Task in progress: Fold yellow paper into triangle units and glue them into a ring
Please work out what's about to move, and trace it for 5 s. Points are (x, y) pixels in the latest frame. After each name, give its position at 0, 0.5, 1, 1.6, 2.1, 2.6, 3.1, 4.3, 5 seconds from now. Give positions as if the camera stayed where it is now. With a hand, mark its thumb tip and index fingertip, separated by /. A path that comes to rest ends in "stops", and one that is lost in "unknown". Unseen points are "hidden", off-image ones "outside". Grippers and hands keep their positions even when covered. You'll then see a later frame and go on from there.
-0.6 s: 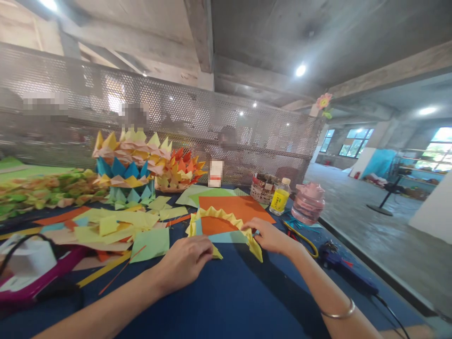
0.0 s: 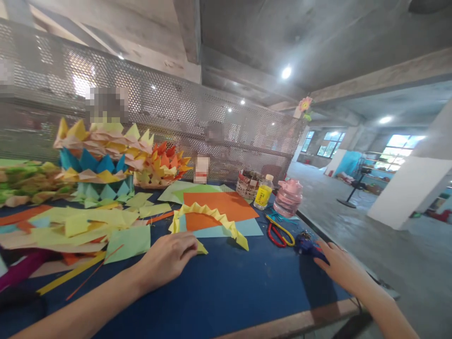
yellow folded paper ring: (208, 213) (206, 212) (191, 208) (197, 207) (195, 208) stops
blue hot glue gun: (311, 249) (313, 235) (223, 216) (222, 230) (218, 231) (220, 231) (222, 230) (285, 226) (288, 230)
left hand: (198, 247)/(194, 256) (191, 245)/(196, 252) (188, 242)/(188, 246) (190, 242)/(186, 250) stops
right hand: (315, 254)/(310, 243) (310, 237)/(312, 236) (224, 228)/(222, 227) (223, 249)/(222, 247) (219, 249)/(222, 249) (222, 248)/(222, 249) (226, 247)/(223, 243) (281, 234)/(284, 229) (277, 229)/(270, 225)

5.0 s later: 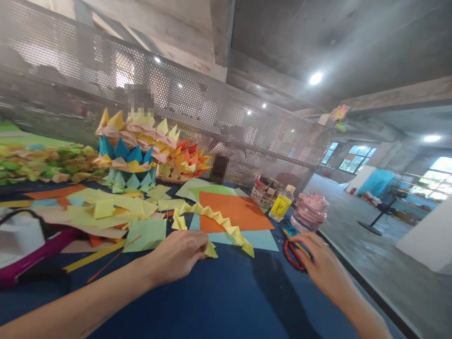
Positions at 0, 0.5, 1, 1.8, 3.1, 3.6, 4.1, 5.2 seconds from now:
yellow folded paper ring: (212, 216) (210, 213) (208, 213) (208, 211) (206, 207) (207, 208) (210, 210) (210, 214)
right hand: (300, 252)/(291, 245) (253, 242)/(239, 243) (235, 205)/(226, 199) (222, 173)/(227, 171) (214, 173)/(218, 170) (222, 169)/(225, 167) (230, 172)/(233, 171) (246, 248)/(229, 252)

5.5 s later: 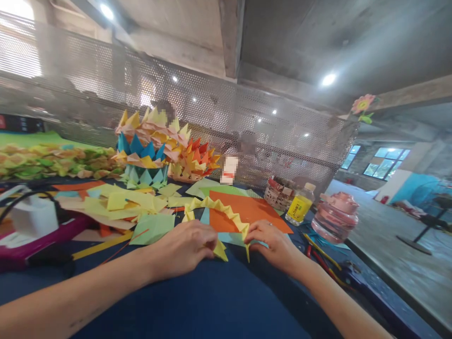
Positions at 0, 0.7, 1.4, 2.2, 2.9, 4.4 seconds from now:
yellow folded paper ring: (221, 208) (219, 223) (218, 225) (218, 226) (216, 225) (215, 221)
left hand: (214, 250)/(210, 255) (215, 250)/(212, 255) (216, 249)/(213, 254) (213, 250)/(210, 258) (216, 255)/(218, 260) (218, 260)/(215, 268)
right hand: (250, 246)/(245, 246) (234, 252)/(235, 251) (235, 252)/(232, 253) (234, 256)/(234, 260) (233, 256)/(232, 261) (226, 266)/(231, 270)

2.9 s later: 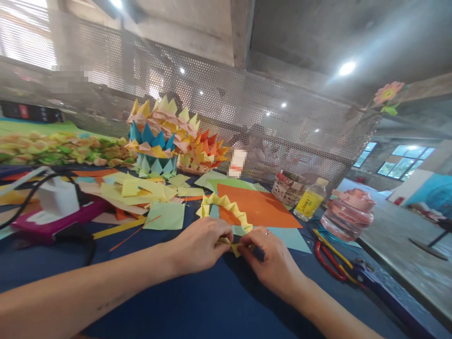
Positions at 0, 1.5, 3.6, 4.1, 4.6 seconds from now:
yellow folded paper ring: (226, 215) (225, 212) (237, 207) stops
left hand: (225, 244)/(228, 248) (228, 249)/(225, 256) (212, 189)/(219, 192) (215, 193)/(222, 193) (214, 196)/(219, 200)
right hand: (243, 246)/(241, 251) (236, 255)/(240, 259) (246, 239)/(245, 242) stops

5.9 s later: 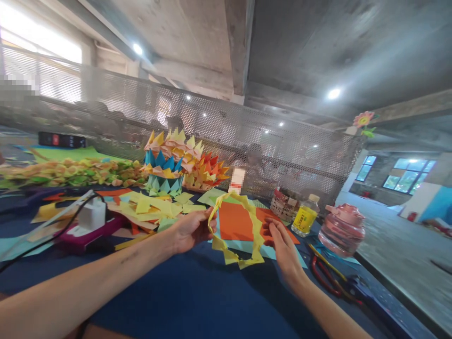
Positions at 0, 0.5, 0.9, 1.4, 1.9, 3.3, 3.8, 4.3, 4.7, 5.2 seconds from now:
yellow folded paper ring: hidden (239, 237) (240, 238) (239, 240) (240, 254) (237, 259) (240, 266) (235, 261) (235, 261) (236, 237)
right hand: (270, 224)/(263, 221) (266, 222)/(256, 229) (263, 226)/(266, 236) (263, 225)/(267, 237) (258, 229)/(262, 241) (261, 224)/(263, 239) (259, 227)/(257, 238) (266, 260)/(256, 241) (265, 294)/(257, 279) (255, 249)/(262, 251)

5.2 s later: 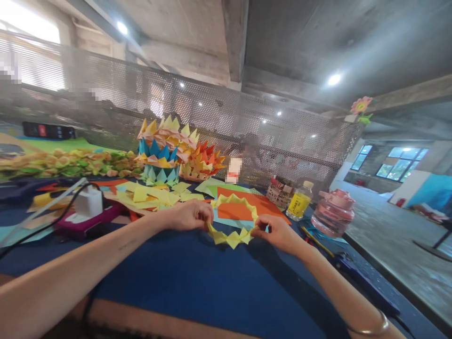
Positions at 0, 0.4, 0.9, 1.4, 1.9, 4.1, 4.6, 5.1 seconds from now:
yellow folded paper ring: (232, 221) (231, 215) (229, 214) (230, 216) (234, 205) (266, 193) (263, 196) (262, 198)
light blue paper sheet: (239, 223) (239, 223) (239, 223) (239, 223) (239, 223) (239, 223) (239, 223) (215, 195)
bright green paper sheet: (227, 186) (227, 186) (227, 186) (227, 186) (227, 186) (227, 186) (231, 187) (237, 172)
left hand: (211, 228)/(207, 232) (208, 225)/(222, 219) (218, 225)/(222, 222) (216, 222)/(210, 228) (208, 196)/(212, 192) (222, 190)/(220, 187) (224, 184)/(222, 181) (223, 169)/(225, 166)
right hand: (251, 231)/(257, 233) (252, 234)/(248, 215) (247, 228)/(246, 231) (245, 229)/(247, 234) (255, 219)/(252, 221) (270, 208)/(268, 213) (266, 211)/(266, 216) (265, 213)/(264, 216)

